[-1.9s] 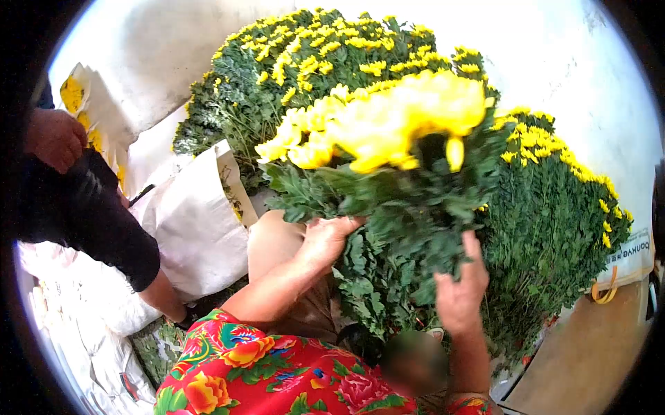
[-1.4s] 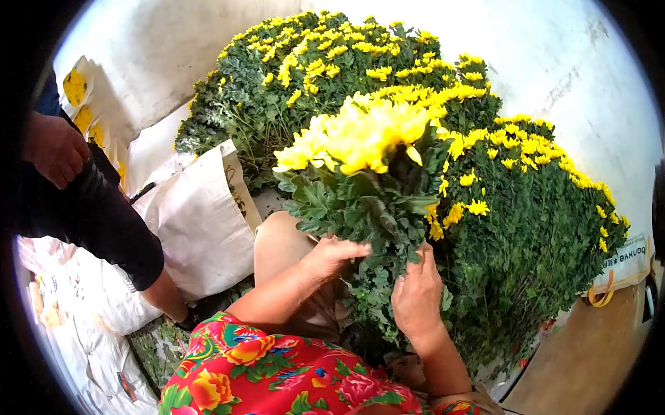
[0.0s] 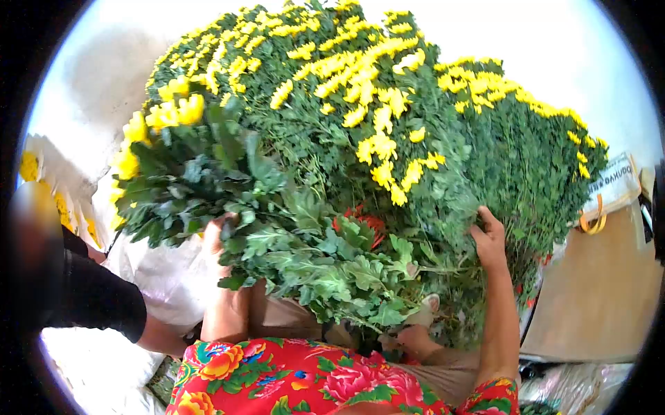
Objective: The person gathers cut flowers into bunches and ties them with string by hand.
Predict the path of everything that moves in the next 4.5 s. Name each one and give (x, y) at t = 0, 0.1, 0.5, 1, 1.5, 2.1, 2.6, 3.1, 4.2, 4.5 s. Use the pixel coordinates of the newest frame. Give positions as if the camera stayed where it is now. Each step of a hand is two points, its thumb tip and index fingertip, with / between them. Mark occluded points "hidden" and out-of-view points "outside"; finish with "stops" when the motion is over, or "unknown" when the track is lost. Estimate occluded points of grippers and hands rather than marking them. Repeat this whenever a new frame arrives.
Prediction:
bunch of yellow chrysanthemums: (239, 213) (239, 209) (237, 216) (246, 209) (245, 198) (263, 184) (305, 175) (434, 87) (463, 298) (413, 284)
yellow chrysanthemum stem: (449, 166) (448, 154) (508, 170) hidden hidden hidden hidden hidden hidden hidden
yellow chrysanthemum stem: hidden hidden hidden (448, 203) (450, 190) (321, 135) hidden hidden hidden hidden
left hand: (219, 216)/(228, 205) (224, 207)/(231, 198) (194, 219)/(214, 212) (205, 222)/(217, 214) (245, 222)/(250, 220) (281, 225)/(294, 207) (323, 222)/(337, 205) outside (494, 311)/(507, 295) (459, 328)/(480, 305)
right hand: (471, 228)/(470, 208) (479, 220)/(481, 200) (522, 220)/(527, 201) (449, 228)/(456, 215) (454, 210)/(456, 195) (348, 211)/(338, 161) (315, 225)/(342, 165) unknown

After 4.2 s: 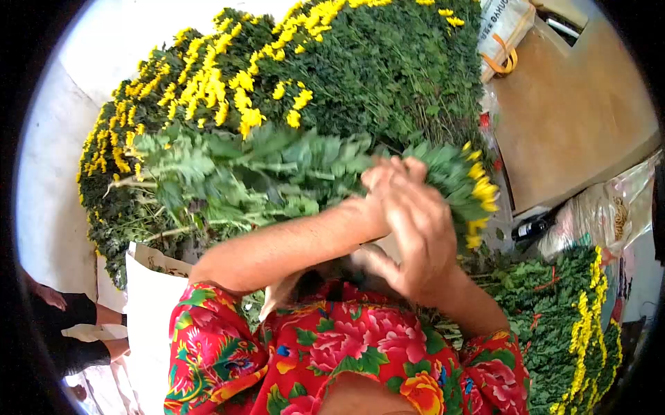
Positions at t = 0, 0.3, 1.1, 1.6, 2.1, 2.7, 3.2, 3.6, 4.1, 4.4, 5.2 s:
bunch of yellow chrysanthemums: (322, 182) (304, 201) (334, 225) (353, 214) (366, 217) (369, 191) (407, 191) (364, 184) (337, 218) (334, 234) (334, 234)
red tying string: hidden hidden hidden hidden hidden hidden hidden (368, 240) (348, 195) (346, 189) (343, 188)
left hand: (402, 180)/(402, 158) (384, 216)/(388, 184) (326, 227)/(340, 173) (336, 221)/(354, 179) (335, 223)/(356, 172) (336, 209)/(350, 168) (367, 223)/(363, 211) (337, 201)/(329, 166) (351, 221)/(333, 199) (316, 166)/(312, 158) (344, 188)/(346, 189)
right hand: (376, 242)/(389, 196) (389, 243)/(384, 154) (397, 214)/(385, 185) (419, 212)/(399, 176) (455, 244)/(457, 242) (516, 226)/(517, 232) (391, 217)/(390, 217) (390, 291)/(384, 281) (342, 154)/(347, 159) (344, 158)/(343, 156) (343, 160)/(340, 152)

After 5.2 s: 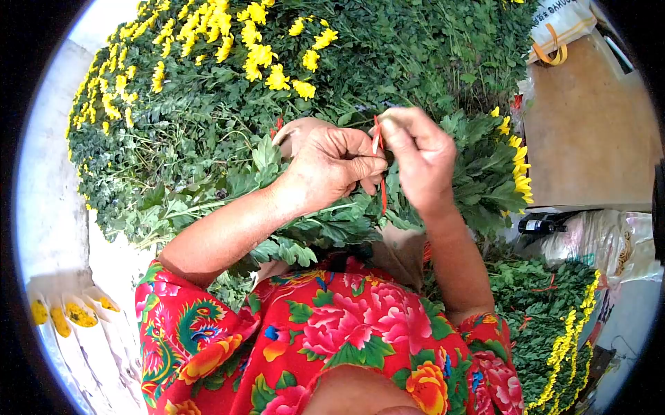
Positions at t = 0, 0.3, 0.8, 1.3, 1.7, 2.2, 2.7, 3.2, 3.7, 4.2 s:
red tying string: (381, 166) (383, 165) (374, 182) (373, 193) (376, 191) (378, 181) (380, 169) (391, 189) (374, 162) (383, 167)
left hand: (383, 165)/(383, 167) (381, 167)/(382, 168) (371, 173)/(361, 169) (357, 188)/(352, 171) (338, 165)/(334, 157) (371, 155)/(367, 144) (373, 107)/(373, 131) (393, 179)/(394, 172) (385, 168)/(374, 162) (379, 151)/(377, 146)
right hand: (387, 129)/(384, 117) (398, 163)/(395, 143) (392, 181)/(394, 172) (386, 166)/(394, 170) (405, 212)/(412, 212) (394, 171)/(390, 182) (422, 197)/(414, 206) (401, 158)/(401, 152) (394, 196)/(397, 185) (396, 151)/(387, 143)

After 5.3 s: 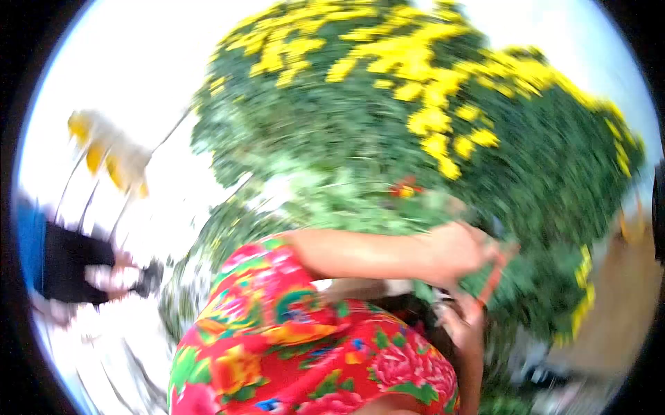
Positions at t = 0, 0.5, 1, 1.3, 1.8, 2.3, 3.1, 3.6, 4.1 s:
bunch of yellow chrysanthemums: (457, 254) (557, 252) hidden hidden hidden outside hidden hidden hidden
red tying string: (492, 280) (594, 373) hidden hidden outside hidden hidden hidden hidden
left hand: (454, 277)/(483, 251) (553, 354)/(594, 343) (478, 232)/(471, 220) (473, 214)/(472, 204) (461, 196)/(469, 186) (465, 207)/(468, 197) (357, 182)/(347, 173) (348, 177)/(345, 173) (333, 173)/(327, 161)
right hand: (444, 307)/(444, 291) (591, 351)/(598, 325) unknown

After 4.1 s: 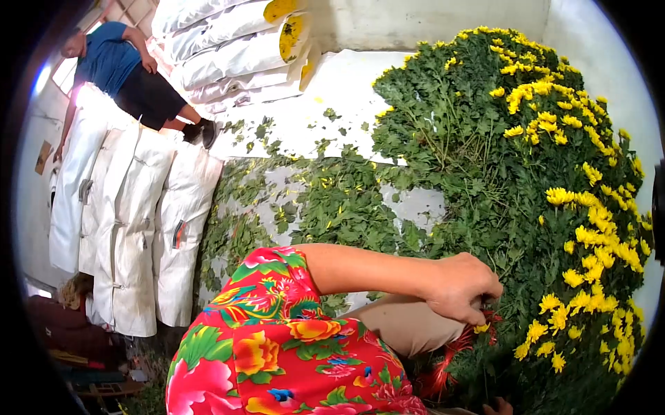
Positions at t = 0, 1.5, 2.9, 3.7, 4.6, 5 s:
left hand: (474, 326)/(482, 305) (498, 327)/(505, 315) unknown

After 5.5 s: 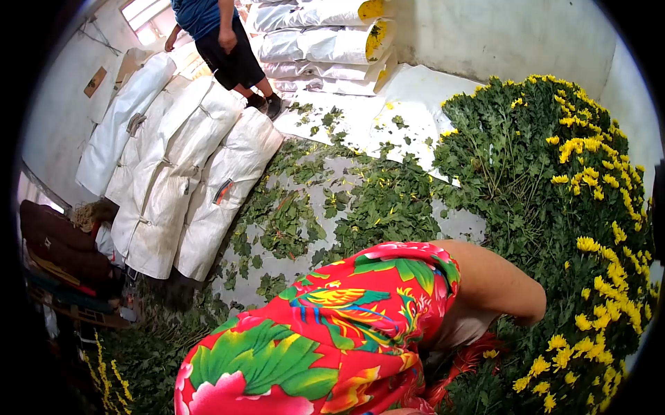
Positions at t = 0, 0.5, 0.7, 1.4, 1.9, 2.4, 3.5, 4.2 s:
bundle of red strings: (468, 358) (468, 358) (468, 358) (468, 358) (468, 358) (468, 358) (468, 358) (440, 392)

